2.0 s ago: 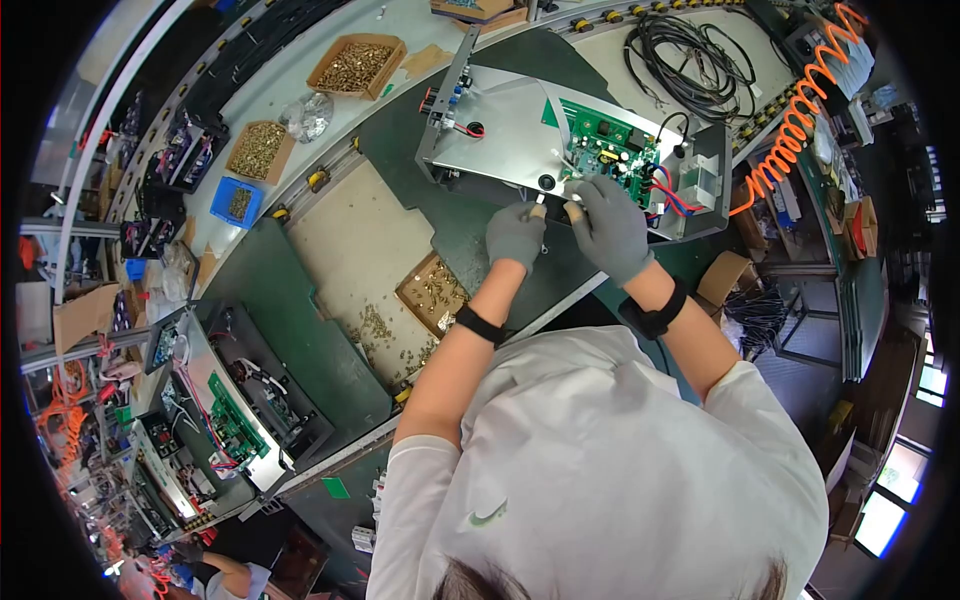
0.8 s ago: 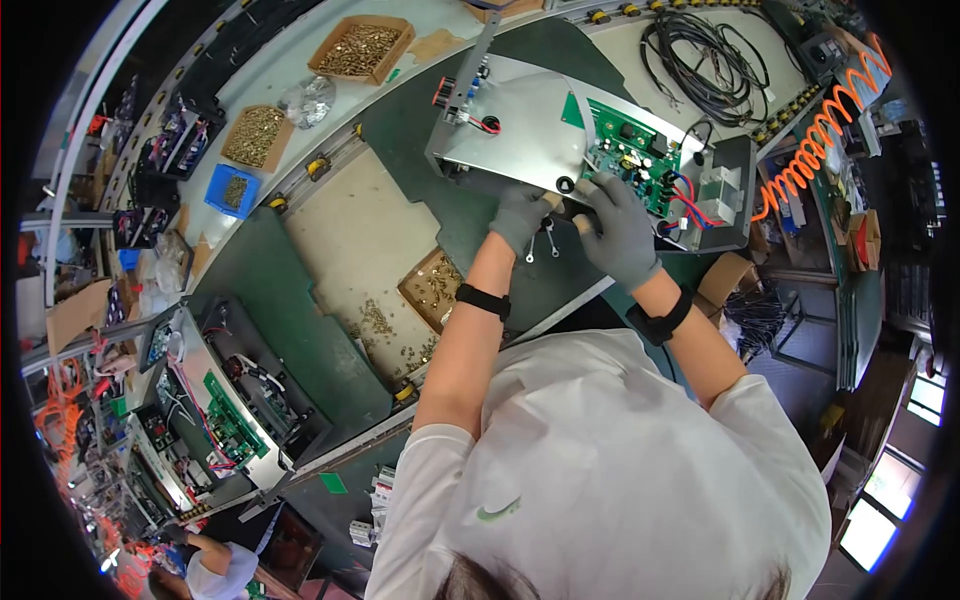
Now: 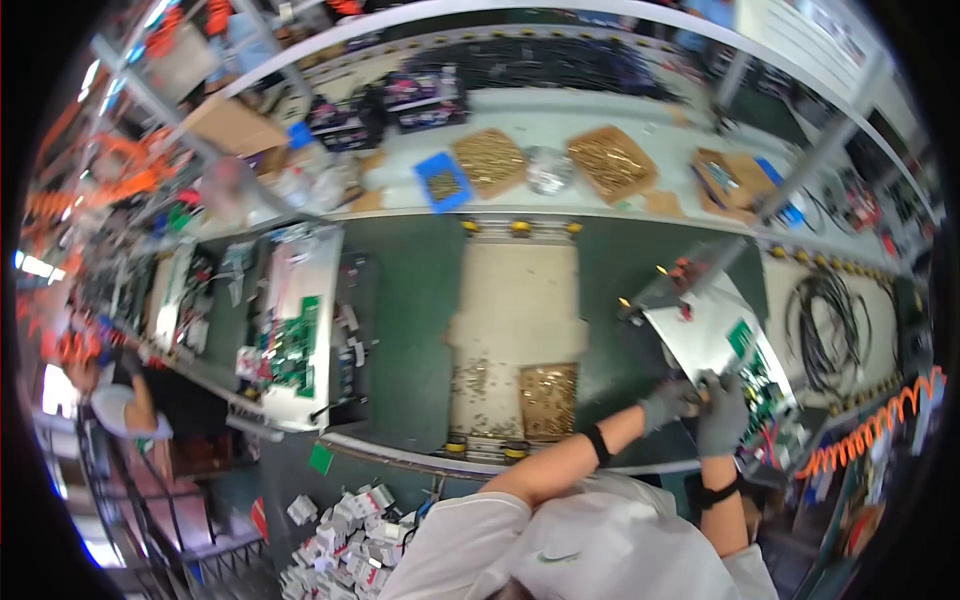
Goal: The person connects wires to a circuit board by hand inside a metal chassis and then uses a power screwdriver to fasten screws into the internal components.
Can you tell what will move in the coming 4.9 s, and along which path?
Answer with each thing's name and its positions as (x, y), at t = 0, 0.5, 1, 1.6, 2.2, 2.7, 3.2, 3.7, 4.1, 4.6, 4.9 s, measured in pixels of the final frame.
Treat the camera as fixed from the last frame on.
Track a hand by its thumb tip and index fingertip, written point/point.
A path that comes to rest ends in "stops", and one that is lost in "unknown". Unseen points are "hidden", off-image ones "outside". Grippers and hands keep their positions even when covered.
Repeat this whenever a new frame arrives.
left hand: (694, 409)/(698, 405) (699, 400)/(702, 385) (675, 410)/(683, 385) (588, 480)/(589, 465) (723, 405)/(708, 405) (706, 407)/(702, 402) (722, 434)/(718, 432) (719, 409)/(717, 414) (712, 399)/(709, 389) (676, 416)/(678, 406) (691, 428)/(687, 419)
right hand: (709, 396)/(706, 384) (708, 391)/(706, 379) (709, 377)/(713, 371) (742, 410)/(747, 391) (805, 425)/(810, 414) (804, 430)/(803, 424) (801, 425)/(801, 421) (811, 411)/(811, 399) (727, 352)/(716, 345) (736, 359)/(733, 352) (742, 357)/(738, 351)

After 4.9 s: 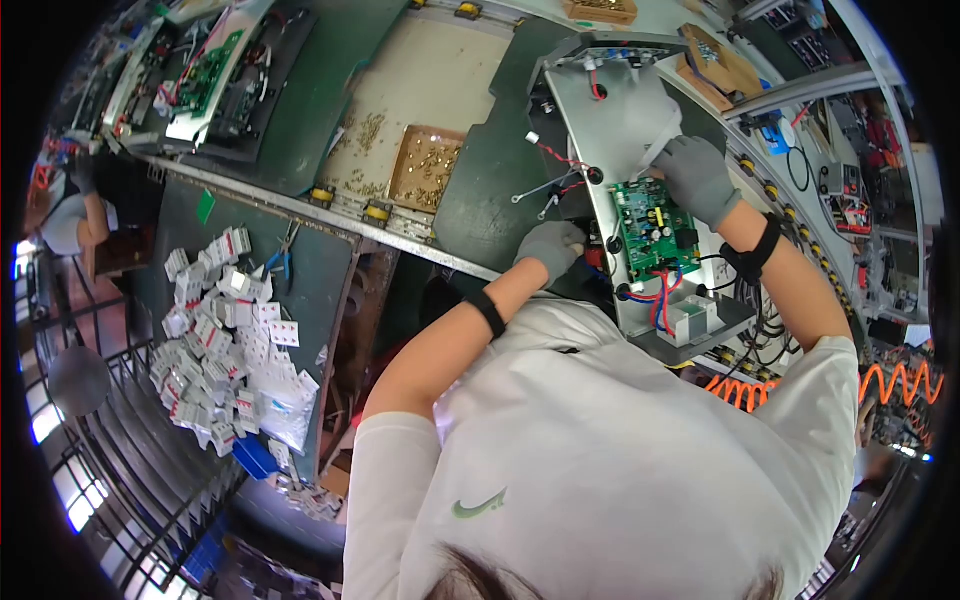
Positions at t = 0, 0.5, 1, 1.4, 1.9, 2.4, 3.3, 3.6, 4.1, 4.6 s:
left hand: (577, 246)/(576, 237) (592, 241)/(585, 238) (581, 237)/(574, 238) (595, 245)/(596, 237) (589, 234)/(580, 232) (579, 227)/(568, 233) (642, 179)/(641, 167) (639, 177)/(641, 169) (625, 177)/(641, 167) (633, 179)/(648, 173)
right hand: (659, 174)/(656, 165) (641, 171)/(638, 166) (648, 168)/(638, 162) (649, 165)/(641, 160) (633, 168)/(630, 161) (647, 162)/(643, 156) (660, 184)/(653, 186) (702, 184)/(698, 161) (745, 279)/(747, 257) (742, 275)/(746, 272)

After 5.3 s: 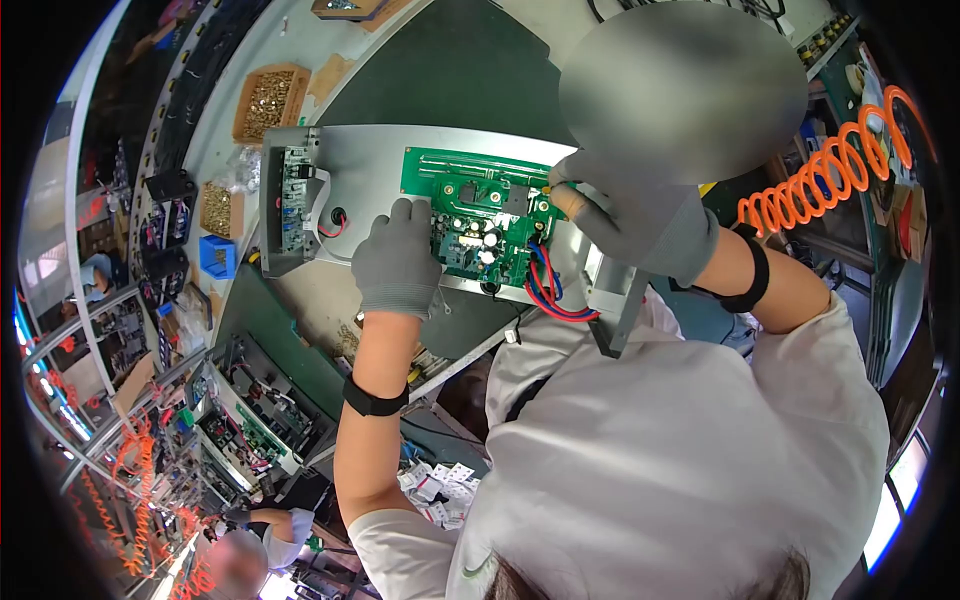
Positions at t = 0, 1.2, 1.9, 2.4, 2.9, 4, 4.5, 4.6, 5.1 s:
left hand: (415, 246)/(417, 218) (422, 233)/(427, 217) (409, 224)/(403, 211) (412, 240)/(426, 214) (416, 235)/(427, 220) (414, 231)/(426, 213) (417, 225)/(427, 204) (418, 223)/(423, 195) (435, 216)/(421, 201)

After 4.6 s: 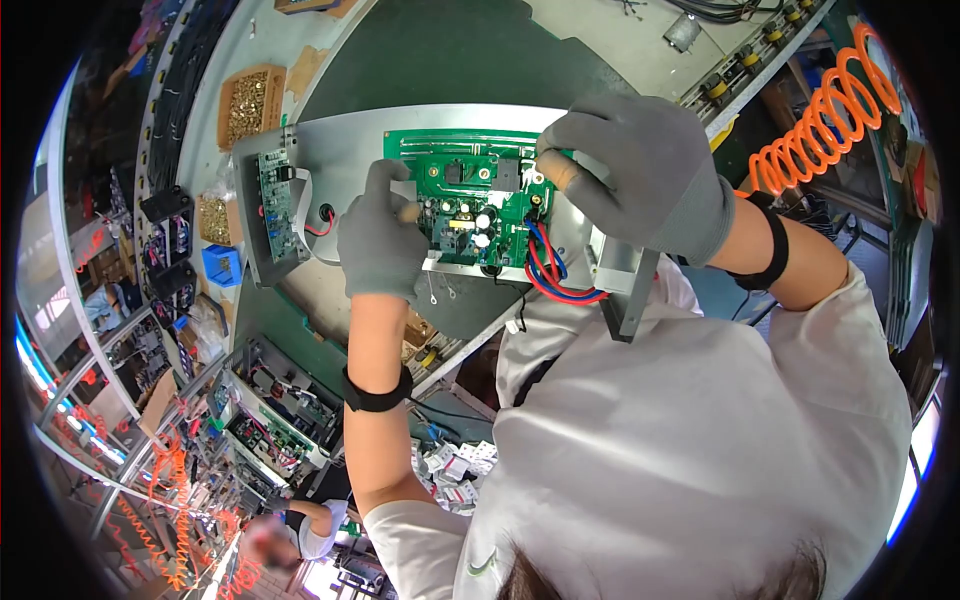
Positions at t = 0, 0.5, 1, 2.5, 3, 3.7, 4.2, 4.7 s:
thin red wire with white connector: hidden hidden (361, 345) hidden (387, 335) (385, 326) (396, 278) (406, 273)
left hand: (404, 213)/(405, 183) (423, 201)/(407, 186) (520, 351)/(512, 332) (415, 301)/(422, 287) (417, 315)/(426, 301) (417, 308)/(419, 290) (464, 310)/(457, 289) (458, 308)/(457, 287)
right hand: (562, 165)/(565, 148) (557, 163)/(563, 154) (556, 277)/(543, 254) (432, 258)/(427, 244) (426, 257)/(425, 245) (409, 317)/(416, 296) (415, 263)/(424, 241) (416, 251)/(410, 236)

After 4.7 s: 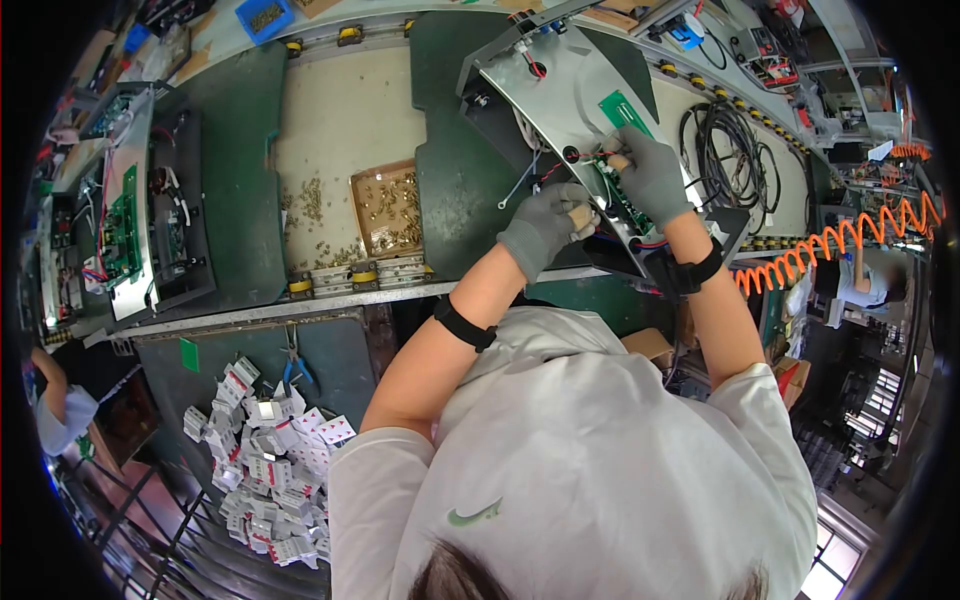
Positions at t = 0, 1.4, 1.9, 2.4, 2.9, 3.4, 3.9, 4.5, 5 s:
left hand: (588, 214)/(590, 203) (579, 201)/(579, 191) (593, 200)/(590, 191) (575, 185)/(585, 158) (571, 202)/(586, 179) (566, 211)/(584, 185) stops
right hand: (611, 154)/(618, 145) (613, 163)/(613, 144) (610, 219)/(612, 205) (631, 157)/(629, 150) (618, 159)/(617, 148) (619, 158)/(614, 151) stops

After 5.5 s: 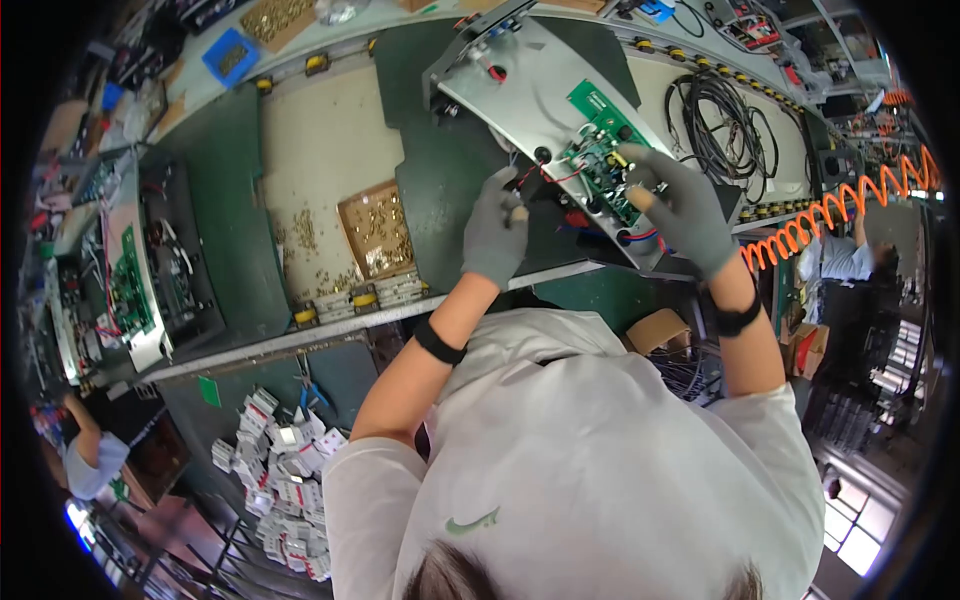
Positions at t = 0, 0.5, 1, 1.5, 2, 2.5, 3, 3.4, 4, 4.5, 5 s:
metal chassis with green circuit board: (573, 138) (579, 141) (585, 157) (564, 134) (555, 140) (565, 131) stops
red pneumatic screwdriver: hidden hidden hidden hidden hidden hidden hidden (663, 272) (673, 277) (799, 219) (814, 195)
left hand: (522, 215)/(515, 177) (458, 116)/(461, 117) (486, 141)/(485, 137) (498, 67)/(507, 69) (372, 224)/(364, 211) (409, 248)/(405, 232) (380, 240)/(377, 221) (349, 228)/(351, 219) (396, 257)/(387, 238) (642, 210)/(632, 219) (694, 188)/(688, 210)
right hand: (637, 195)/(627, 155) (644, 304)/(649, 291) (685, 241)/(674, 218) (681, 142)/(676, 136) (682, 163)/(688, 154) (688, 164)/(693, 164) (703, 213)/(703, 208) (656, 294)/(671, 292) (667, 280)/(675, 269) (815, 218)/(802, 190) (823, 192)/(813, 174)

